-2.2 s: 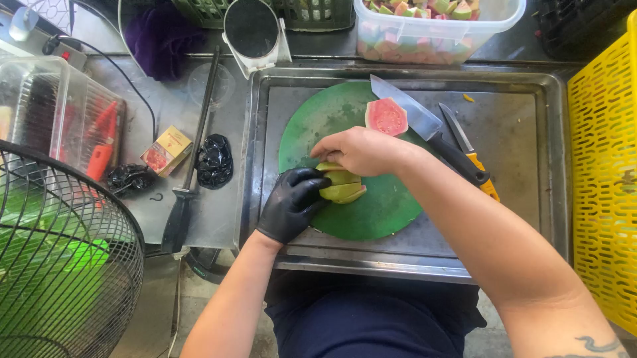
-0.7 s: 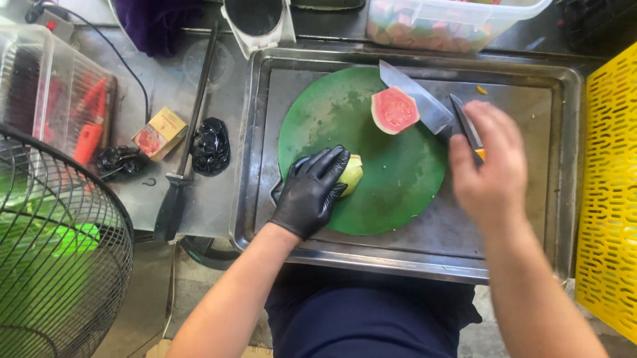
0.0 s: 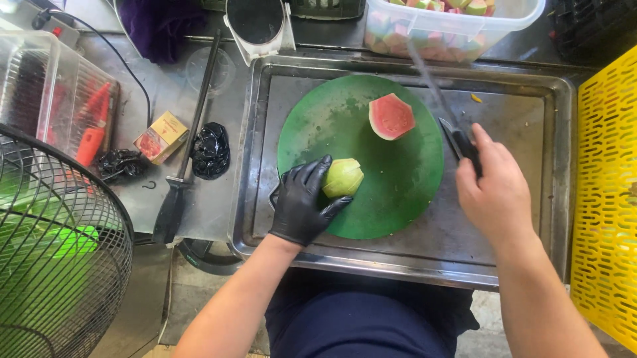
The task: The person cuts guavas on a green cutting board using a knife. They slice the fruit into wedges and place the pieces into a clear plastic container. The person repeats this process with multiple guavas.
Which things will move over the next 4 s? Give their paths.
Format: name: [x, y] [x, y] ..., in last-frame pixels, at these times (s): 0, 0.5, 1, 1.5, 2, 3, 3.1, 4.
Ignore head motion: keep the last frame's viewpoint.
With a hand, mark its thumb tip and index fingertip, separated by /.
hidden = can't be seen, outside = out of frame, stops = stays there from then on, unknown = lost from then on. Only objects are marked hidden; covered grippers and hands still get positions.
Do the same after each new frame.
large black-handled knife: [445, 109] [381, 194] [378, 190] [377, 190] [375, 200] [369, 186] [366, 194] [350, 185]
left hand: [348, 198]/[329, 156] [347, 200]/[333, 160] [342, 196]/[344, 172] [344, 196]/[340, 165] [345, 199]/[337, 161] [336, 199]/[326, 171] [336, 198]/[326, 175] [335, 201]/[326, 178]
right hand: [465, 161]/[474, 127] [401, 242]/[401, 208] [402, 239]/[404, 204] [402, 240]/[402, 205] [403, 259]/[405, 218] [397, 248]/[398, 197] [395, 259]/[395, 206] [374, 229]/[374, 183]

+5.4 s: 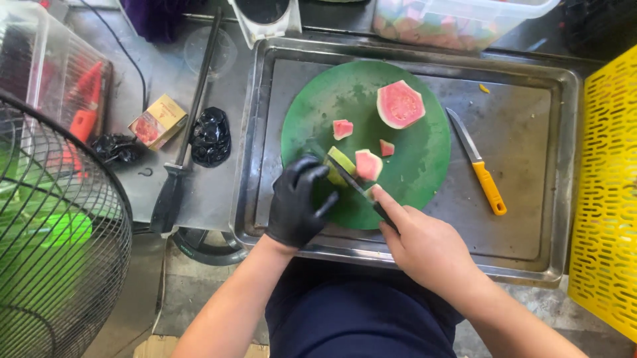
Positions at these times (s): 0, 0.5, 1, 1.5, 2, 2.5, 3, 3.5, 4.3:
large black-handled knife: [360, 191] [446, 220] [401, 198] [378, 192] [541, 55] [514, 130] [474, 149] [468, 141] [461, 133]
sliced guava half: [348, 166] [363, 166] [384, 156] [371, 153] outside hidden hidden hidden hidden
left hand: [336, 191]/[325, 166] [358, 191]/[356, 148] [400, 177]/[390, 133] [383, 157]/[373, 126] outside [390, 131]/[403, 71] [355, 151]/[353, 142] [392, 161]/[375, 135] [363, 150]/[372, 141]
right hand: [384, 230]/[377, 189] [490, 264]/[478, 237] [415, 237]/[408, 220] [386, 221]/[378, 204] [536, 137]/[520, 118] [512, 182]/[500, 168] [466, 195]/[461, 179] [460, 190]/[455, 176] [454, 181]/[448, 168]

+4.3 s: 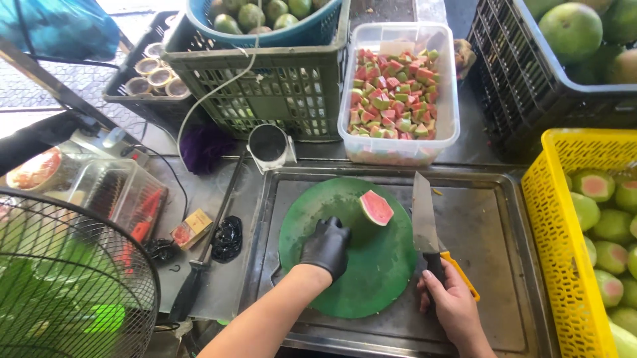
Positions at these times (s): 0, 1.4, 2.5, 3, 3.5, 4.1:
large black-handled knife: [426, 231] [429, 239] [377, 256] [376, 255] [352, 226] [365, 238]
pink-fleshed guava half: [375, 208] [375, 208] [348, 237] stops
left hand: [340, 247]/[347, 240] [387, 207]/[405, 169] [354, 259]/[337, 219] [352, 257]/[336, 218] stops
right hand: [427, 274]/[423, 262] [430, 281]/[427, 270] [393, 294]/[398, 270] [392, 292]/[398, 274] [366, 271]/[376, 263] [375, 277]/[379, 258]

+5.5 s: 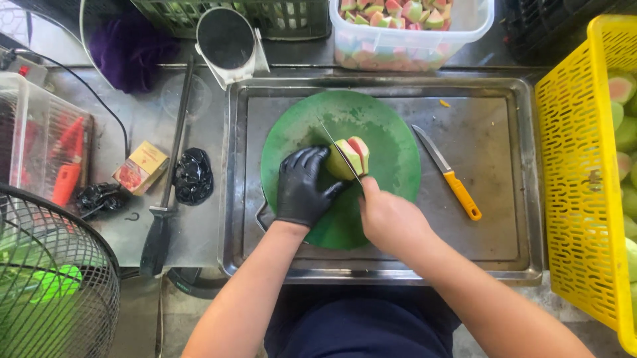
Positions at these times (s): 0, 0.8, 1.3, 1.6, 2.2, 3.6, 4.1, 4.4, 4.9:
large black-handled knife: [346, 159] [353, 191] [353, 184] [364, 190] [407, 170] [377, 176] [369, 192] [362, 186] [370, 175]
pink-fleshed guava half: [346, 159] [355, 158] [355, 158] [355, 158] [357, 163] [339, 172] stops
left hand: [343, 183]/[326, 150] [372, 116]/[361, 103] [364, 110]/[362, 105] [337, 103]/[345, 94] [327, 183]/[364, 136] [341, 191]/[327, 162] [340, 190]/[325, 165] [338, 190]/[325, 164] [334, 194]/[321, 170]
right hand: [362, 202]/[368, 185] [370, 232]/[369, 199] [369, 228]/[368, 196] [375, 228]/[373, 201] [409, 221]/[413, 192] [392, 212]/[393, 190] [394, 236]/[395, 212] [383, 225]/[389, 214] [389, 221]/[394, 209]

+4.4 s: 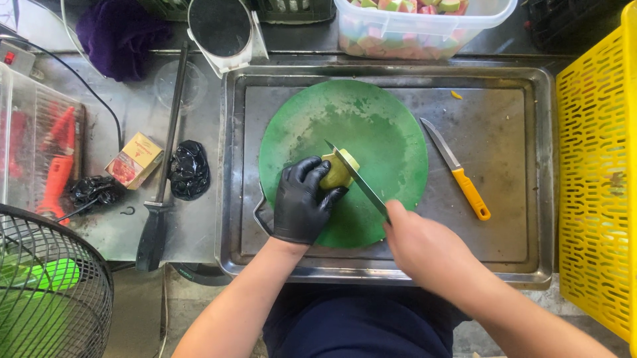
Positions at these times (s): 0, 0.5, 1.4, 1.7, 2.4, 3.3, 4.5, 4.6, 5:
large black-handled knife: [364, 187] [374, 176] [341, 170] [351, 182] [354, 194] [340, 178] [374, 199] [369, 202] [361, 205]
pink-fleshed guava half: [337, 170] [340, 169] [341, 172] [340, 173] [337, 167] [343, 165] [350, 167] [347, 165] [352, 171]
left hand: [340, 190]/[326, 163] [335, 194]/[322, 169] [333, 194]/[323, 169] [333, 195]/[322, 172] [334, 194]/[317, 173] [336, 202]/[344, 179] [361, 169]/[351, 144] [361, 168]/[349, 144] [364, 162]/[356, 145]
right hand: [386, 229]/[392, 217] [392, 226]/[397, 213] [363, 212]/[373, 209] [372, 223]/[378, 215] [380, 244]/[385, 227] [368, 219]/[364, 193] [385, 226]/[385, 215] [378, 228]/[379, 215] [360, 222]/[359, 210]

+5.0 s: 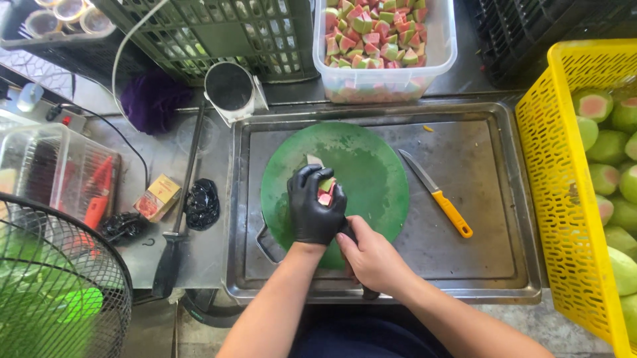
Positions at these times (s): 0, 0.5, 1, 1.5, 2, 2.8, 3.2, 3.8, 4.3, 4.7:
large black-handled knife: [343, 225] [428, 177] [357, 188] [362, 198] [362, 198] [361, 186] [360, 191] [339, 212] [339, 211] [344, 220]
pink-fleshed guava half: [325, 191] outside hidden hidden hidden hidden hidden hidden hidden hidden
whole green guava: hidden hidden hidden hidden [572, 123] [324, 191] [313, 200] [315, 195] [315, 195] [318, 202]
left hand: [338, 184]/[329, 170] outside [322, 176]/[319, 159] [330, 203]/[326, 185] [329, 206]/[326, 188] [334, 205]/[315, 168] [325, 205]/[303, 183] [324, 213]/[298, 182] [323, 213]/[297, 181] [361, 158]/[348, 113]
right hand: [338, 237]/[339, 228] [432, 206]/[426, 202] [380, 238]/[377, 205] outside [551, 138]/[560, 111] [377, 228]/[383, 175] [385, 227]/[380, 195] [363, 258]/[362, 226] [364, 256]/[365, 232] [362, 258]/[363, 234]

